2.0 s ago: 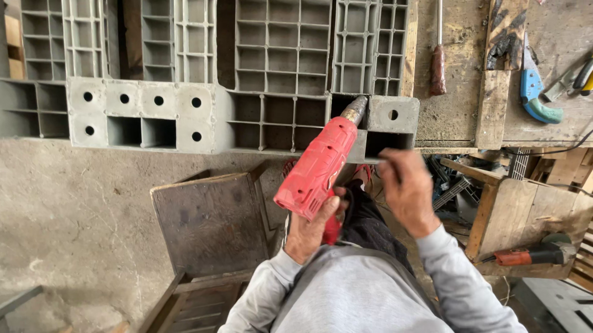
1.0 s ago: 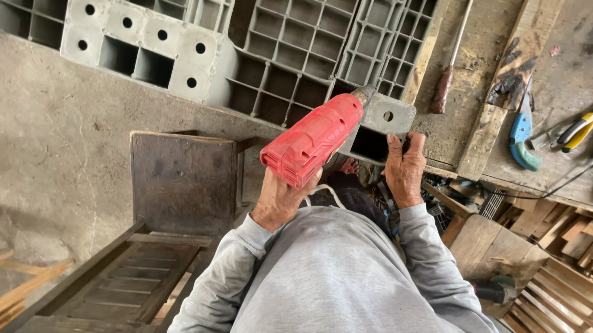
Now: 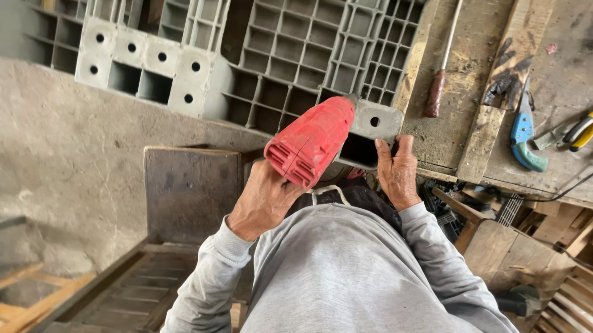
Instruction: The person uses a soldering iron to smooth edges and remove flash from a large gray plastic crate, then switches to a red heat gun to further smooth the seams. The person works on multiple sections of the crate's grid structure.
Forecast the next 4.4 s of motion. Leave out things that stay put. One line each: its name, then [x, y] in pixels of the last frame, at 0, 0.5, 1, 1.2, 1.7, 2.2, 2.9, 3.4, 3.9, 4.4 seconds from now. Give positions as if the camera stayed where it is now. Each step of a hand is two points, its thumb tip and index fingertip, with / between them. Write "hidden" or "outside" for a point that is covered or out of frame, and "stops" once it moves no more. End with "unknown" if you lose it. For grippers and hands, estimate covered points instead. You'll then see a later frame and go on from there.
red heat gun: [312, 141] [312, 137] [311, 123] [309, 121] [302, 130] [305, 138] [302, 139] [303, 142] [302, 152] [302, 164]
left hand: [306, 184]/[313, 175] [295, 181]/[313, 168] [296, 165]/[315, 154] [295, 165]/[312, 155] [304, 173]/[307, 161] [315, 171]/[313, 166] [313, 173]/[310, 170] [313, 177]/[310, 167] [316, 182]/[309, 168] [321, 186]/[326, 188]
right hand: [379, 142]/[393, 143] [379, 144]/[393, 144] [382, 141]/[394, 143] [383, 141]/[393, 142] [379, 138]/[391, 139] [378, 137]/[390, 140] [380, 137]/[392, 138] [381, 135]/[393, 136] [369, 136]/[383, 137] [365, 142]/[381, 138]

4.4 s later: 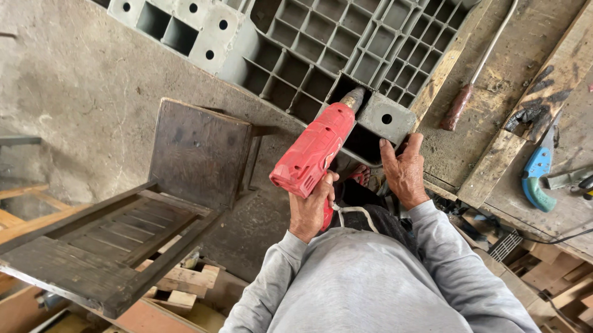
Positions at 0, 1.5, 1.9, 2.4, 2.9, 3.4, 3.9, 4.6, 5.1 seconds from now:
left hand: [329, 175]/[334, 178] [318, 176]/[321, 170] [318, 176]/[321, 170] [318, 176]/[321, 170] [317, 176]/[321, 171] [316, 174]/[320, 171] [315, 175]/[320, 170] [318, 173]/[320, 168] [323, 169]/[325, 162]
right hand: [384, 142]/[402, 142] [382, 143]/[398, 144] [384, 143]/[401, 143] [386, 144]/[402, 143] [388, 144]/[404, 143] [388, 143]/[404, 142] [388, 144]/[404, 142] [388, 141]/[403, 140] [391, 134]/[407, 130]

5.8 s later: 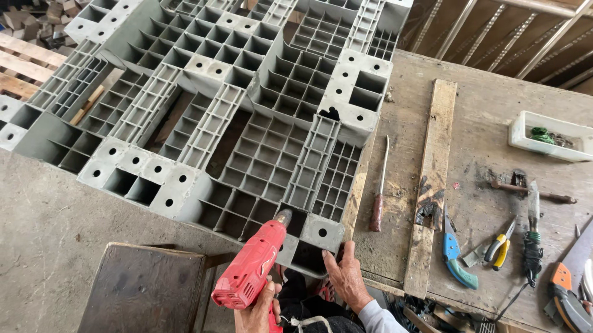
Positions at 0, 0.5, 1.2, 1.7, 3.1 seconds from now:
left hand: [270, 284]/[266, 277] [267, 283]/[263, 275] [267, 283]/[264, 279] [269, 282]/[266, 282] [270, 291]/[267, 290]

